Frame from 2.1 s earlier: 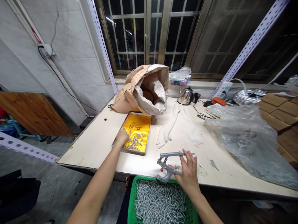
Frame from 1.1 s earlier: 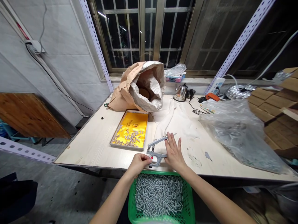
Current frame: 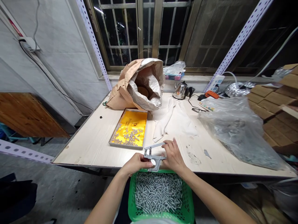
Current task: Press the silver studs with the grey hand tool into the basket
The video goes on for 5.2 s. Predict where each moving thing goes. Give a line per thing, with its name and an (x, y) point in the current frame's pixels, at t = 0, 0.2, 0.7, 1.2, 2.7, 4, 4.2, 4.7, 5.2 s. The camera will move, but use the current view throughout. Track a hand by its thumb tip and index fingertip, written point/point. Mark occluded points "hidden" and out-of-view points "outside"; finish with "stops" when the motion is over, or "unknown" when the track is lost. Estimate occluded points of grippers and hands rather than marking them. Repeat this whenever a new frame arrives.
grey hand press pliers: (155, 156) (154, 153) (151, 151) (163, 156) (174, 167) (163, 157) (164, 156) (160, 152) (153, 152)
silver stud: (149, 165) (148, 158) (146, 161) (151, 181) hidden hidden hidden hidden hidden
left hand: (153, 164)/(153, 164) (145, 151)/(147, 157) (150, 158)/(149, 163) (150, 179)/(149, 177) (133, 182)/(132, 185) (114, 134)/(115, 132) (114, 132)/(114, 132) (124, 136)/(125, 136) (148, 161)/(145, 160)
right hand: (165, 154)/(162, 146) (162, 153)/(162, 149) (156, 148)/(158, 142) (170, 154)/(170, 142) (178, 168)/(180, 156) (168, 158)/(169, 145) (168, 157)/(169, 146) (167, 152)/(167, 141) (161, 151)/(159, 140)

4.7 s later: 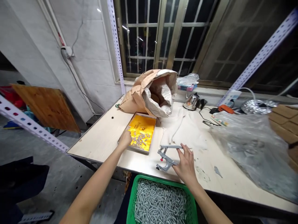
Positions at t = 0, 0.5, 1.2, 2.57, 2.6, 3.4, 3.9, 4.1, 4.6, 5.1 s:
grey hand press pliers: (167, 159) (160, 157) (160, 162) (170, 172) (170, 172) (165, 159) (162, 161) (161, 162) (161, 162) (158, 158)
silver stud: hidden hidden hidden hidden hidden (149, 159) (156, 167) (155, 169) (155, 169) (154, 161)
left hand: (133, 137)/(133, 137) (155, 165)/(151, 164) (155, 171)/(152, 169) (148, 185)/(148, 180) (146, 179)/(146, 172) (149, 154)/(147, 156) (159, 167)/(156, 168) (158, 168)/(156, 169) (159, 169)/(156, 171) (150, 153)/(153, 162)
right hand: (175, 160)/(176, 148) (168, 158)/(167, 146) (169, 164)/(168, 148) (178, 170)/(174, 155) (179, 170)/(175, 155) (175, 162)/(172, 146) (169, 163)/(169, 145) (170, 164)/(169, 146) (170, 163)/(168, 147) (165, 158)/(166, 157)

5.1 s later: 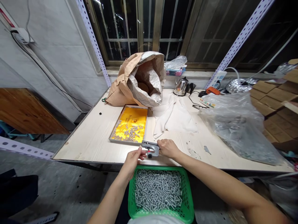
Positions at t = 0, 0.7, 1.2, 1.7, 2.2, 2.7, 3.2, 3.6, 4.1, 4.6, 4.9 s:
grey hand press pliers: (152, 149) (158, 155) (165, 157) (161, 154) (154, 149) (154, 149) (154, 151) (152, 151) (151, 148) (151, 152) (163, 159)
silver stud: (148, 153) (145, 165) hidden hidden hidden hidden hidden hidden hidden hidden hidden
silver stud: hidden hidden hidden hidden (148, 154) (148, 154) (148, 158) (147, 159) (148, 153) (145, 160) (150, 175)
left hand: (143, 147)/(147, 154) (146, 166)/(148, 171) (124, 129)/(124, 130) (125, 128)/(127, 127) (148, 152)/(142, 144) (148, 153)/(142, 143) (147, 157)/(144, 144) (147, 158)/(142, 145) (138, 149)/(139, 148) (146, 160)/(145, 165) (149, 178)/(148, 181)
right hand: (159, 148)/(160, 146) (166, 152)/(164, 140) (171, 154)/(171, 144) (166, 150)/(167, 141) (163, 147)/(161, 134) (163, 148)/(161, 133) (161, 149)/(160, 135) (161, 149)/(158, 137) (157, 147)/(157, 146) (156, 148)/(156, 139) (167, 156)/(169, 146)

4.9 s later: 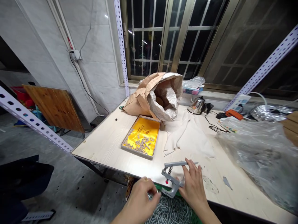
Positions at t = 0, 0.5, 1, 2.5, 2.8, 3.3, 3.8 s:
grey hand press pliers: (173, 179) (179, 178) (172, 170) (165, 170) (165, 166) (164, 168) (161, 165)
left hand: (158, 196)/(156, 199) (139, 136)/(141, 135) (138, 138)/(139, 137) (161, 176)/(160, 177) (162, 174)/(161, 174) (160, 176)/(160, 177) (153, 164)/(156, 168)
right hand: (178, 176)/(181, 166) (182, 176)/(186, 167) (179, 170)/(180, 158) (174, 172)/(173, 151) (173, 170)/(175, 152) (173, 172)/(173, 154) (168, 167)/(169, 163)

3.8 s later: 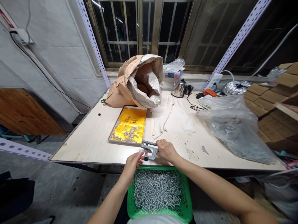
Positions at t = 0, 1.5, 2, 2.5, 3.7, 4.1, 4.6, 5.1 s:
grey hand press pliers: (151, 150) (163, 158) (155, 144) (153, 148) (152, 152) (165, 150) (162, 150) (155, 144)
silver stud: hidden hidden (142, 143) (147, 155) (146, 161) hidden hidden hidden
left hand: (142, 151)/(145, 154) (126, 128)/(130, 128) (142, 141)/(138, 135) (148, 154)/(142, 139) (147, 159)/(146, 161) (134, 146)/(134, 144) (126, 133)/(127, 132) (140, 142)/(139, 143)
right hand: (157, 150)/(158, 146) (173, 157)/(171, 143) (163, 145)/(163, 132) (162, 149)/(160, 135) (162, 148)/(158, 137) (172, 148)/(171, 138) (168, 148)/(169, 139) (163, 142)/(162, 132)

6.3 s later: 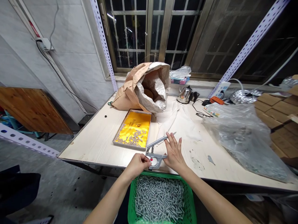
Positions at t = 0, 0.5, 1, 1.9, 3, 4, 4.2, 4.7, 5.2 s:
grey hand press pliers: (156, 155) (157, 156) (153, 150) (163, 168) (165, 168) (160, 152) stops
silver stud: (150, 163) (151, 164) (149, 154) (145, 177) hidden hidden hidden hidden hidden
left hand: (153, 164)/(150, 164) (155, 166)/(152, 166) (148, 151)/(151, 159) (146, 177)/(146, 186) (138, 130)/(141, 130) (154, 156)/(148, 148) (154, 158)/(148, 148) stops
right hand: (168, 155)/(163, 140) (167, 153)/(163, 141) (161, 150)/(162, 148) (173, 167)/(170, 150) (172, 167)/(172, 158) (168, 152)/(165, 139) (168, 154)/(164, 140) (169, 156)/(165, 141) (170, 157)/(165, 142)

